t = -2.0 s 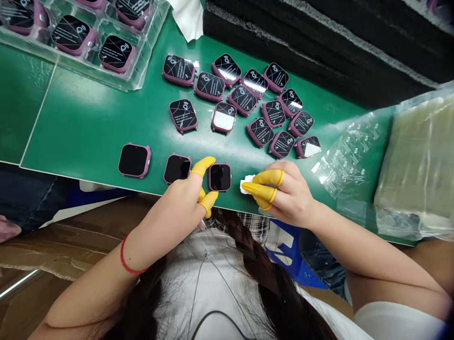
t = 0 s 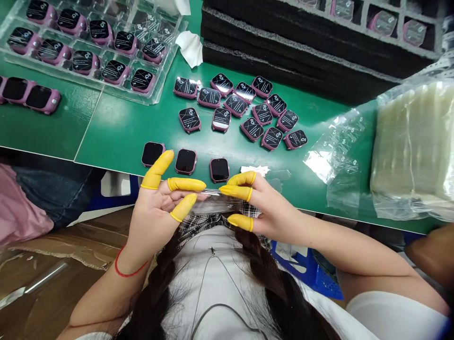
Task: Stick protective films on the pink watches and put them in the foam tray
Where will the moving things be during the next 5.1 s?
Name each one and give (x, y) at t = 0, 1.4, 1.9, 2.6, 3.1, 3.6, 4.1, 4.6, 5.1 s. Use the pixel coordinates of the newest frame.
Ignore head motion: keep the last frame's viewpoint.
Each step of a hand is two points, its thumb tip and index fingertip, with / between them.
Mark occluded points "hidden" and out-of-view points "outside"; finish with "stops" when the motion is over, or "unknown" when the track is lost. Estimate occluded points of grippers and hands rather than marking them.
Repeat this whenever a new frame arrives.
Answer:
clear film backing sheet: (209, 203) (220, 213) (219, 206) (219, 205) (218, 205) (217, 204) (217, 207) (217, 215) (229, 213)
printed protective film: hidden (221, 168) (220, 168) (220, 168) (221, 168) (220, 168) (220, 168) (220, 169) (216, 176)
left hand: (195, 195)/(171, 153) (210, 209)/(223, 199) (211, 201)/(222, 192) (209, 199)/(220, 190) (210, 195)/(218, 193) (210, 195)/(221, 187) (207, 202)/(213, 180) (210, 198)/(203, 167) (224, 192)/(214, 154)
right hand: (234, 210)/(222, 192) (223, 156)/(230, 162) (223, 156)/(228, 161) (224, 156)/(229, 161) (224, 156)/(229, 161) (221, 155)/(229, 163) (226, 183)/(220, 151) (223, 181)/(219, 159) (225, 190)/(216, 164)

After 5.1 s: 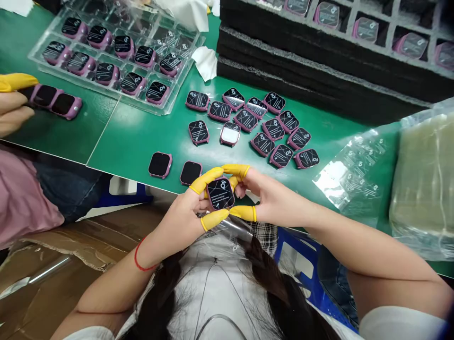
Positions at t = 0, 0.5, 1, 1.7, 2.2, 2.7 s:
pink smartwatch: (220, 194) (221, 196) (222, 197) (220, 193) (221, 193) (229, 197)
printed protective film: (220, 194) (221, 196) (222, 197) (220, 193) (221, 193) (229, 197)
right hand: (228, 210)/(221, 181) (230, 217)/(232, 204) (231, 217)/(232, 205) (232, 212)/(231, 202) (231, 211)/(230, 199) (225, 200)/(231, 198)

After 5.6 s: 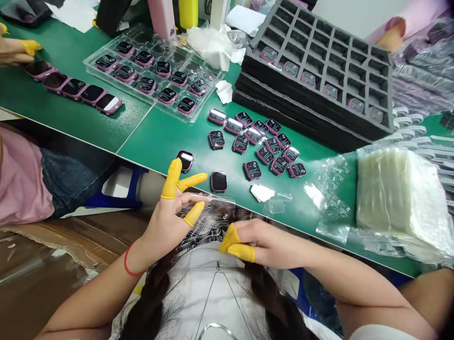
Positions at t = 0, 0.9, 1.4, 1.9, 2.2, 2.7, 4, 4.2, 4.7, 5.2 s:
clear film backing sheet: (215, 210) (216, 216) (217, 213) (217, 212) (216, 210) (216, 208) (203, 217) (202, 217) (200, 226) (213, 220)
left hand: (201, 205)/(177, 159) (205, 208)/(211, 199) (213, 204)/(223, 198) (212, 204)/(224, 196) (212, 203)/(225, 192) (211, 202)/(223, 186) (195, 200)/(202, 197) (194, 200)/(201, 197) (201, 200)/(197, 177) (218, 196)/(209, 170)
right hand: (226, 254)/(222, 258) (225, 166)/(232, 176) (223, 168)/(229, 175) (223, 169)/(228, 175) (223, 169)/(228, 175) (224, 169)/(228, 174) (244, 154)/(236, 150) (242, 157)/(234, 152) (220, 190)/(218, 172) (228, 183)/(228, 183)

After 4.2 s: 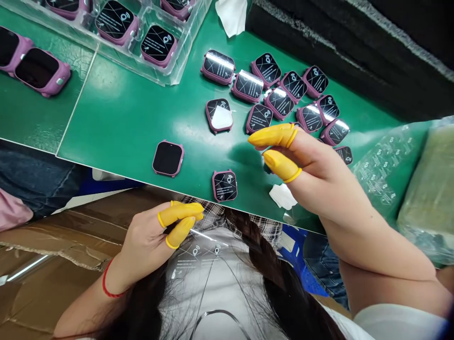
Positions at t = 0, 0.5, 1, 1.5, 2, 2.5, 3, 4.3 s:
pink smartwatch: (224, 186) (223, 184) (223, 186) (231, 210) (239, 221) (240, 215) (244, 189) (254, 161)
pink smartwatch: (168, 159) (168, 159) (168, 159) (168, 159) (168, 159) (168, 159) (168, 159) (211, 191)
small white wipe: (283, 196) (283, 196) (283, 196) (283, 196) (283, 196) (283, 196) hidden (267, 192)
clear film backing sheet: (202, 247) (201, 254) (218, 234) hidden hidden hidden (215, 252) (205, 237)
printed protective film: (225, 186) (223, 183) (222, 186) (231, 210) (239, 221) (240, 214) (244, 188) (255, 160)
left hand: (190, 218)/(200, 213) (199, 217)/(191, 178) (224, 203)/(209, 164) (230, 226)/(221, 182) (237, 240)/(236, 192) (227, 231)/(228, 208) (218, 226)/(211, 174) (217, 209)/(212, 174)
right hand: (266, 156)/(250, 146) (226, 196)/(222, 171) (237, 189)/(237, 188) (234, 231)/(241, 218) (248, 257)/(243, 225) (228, 248)/(231, 231) (236, 196)/(237, 177) (273, 202)/(262, 195)

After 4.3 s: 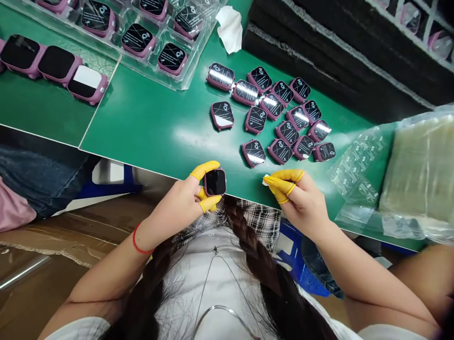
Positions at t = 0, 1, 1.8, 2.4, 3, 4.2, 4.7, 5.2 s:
pink smartwatch: (215, 182) (221, 184) (213, 183) (221, 182) (222, 183) (188, 178) (182, 172) (195, 174)
small white wipe: (266, 180) (227, 187) (213, 186) (248, 179) (245, 195) hidden hidden hidden
clear film backing sheet: (211, 223) (215, 222) (218, 228) (218, 225) (215, 228) (199, 227) (184, 213) (200, 218)
left hand: (222, 197)/(216, 168) (223, 199)/(221, 174) (223, 198)/(221, 171) (227, 195)/(223, 171) (226, 197)/(223, 171) (201, 189)/(194, 164) (191, 187)/(186, 161) (206, 187)/(198, 162)
right hand: (271, 190)/(262, 182) (239, 191)/(224, 192) (220, 189)/(214, 193) (255, 180)/(245, 179) (252, 197)/(241, 196) outside outside outside

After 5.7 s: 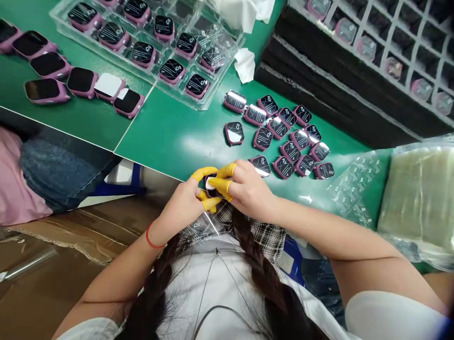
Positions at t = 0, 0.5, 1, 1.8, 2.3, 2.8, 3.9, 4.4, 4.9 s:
pink smartwatch: (211, 186) (212, 185) (216, 186) (232, 189) stops
small white wipe: (210, 184) (208, 189) (213, 177) (277, 182) (284, 186) (284, 186) hidden hidden hidden
clear film backing sheet: (209, 225) (211, 227) (212, 227) (229, 231) (236, 241) (231, 231) hidden hidden hidden
printed protective film: hidden hidden hidden hidden (241, 235) (236, 222) (233, 189) stops
left hand: (220, 200)/(214, 174) (219, 201)/(213, 175) (221, 199)/(216, 174) (232, 214)/(220, 171) (218, 241)/(205, 203) (217, 233)/(206, 194) (226, 223)/(238, 216) (223, 224)/(233, 214) (223, 220)/(232, 207)
right hand: (219, 191)/(214, 191) (217, 190)/(213, 191) (225, 180)/(217, 178) (277, 191)/(274, 179) (245, 227)/(233, 214) (249, 215)/(247, 219) (238, 179)/(242, 185) stops

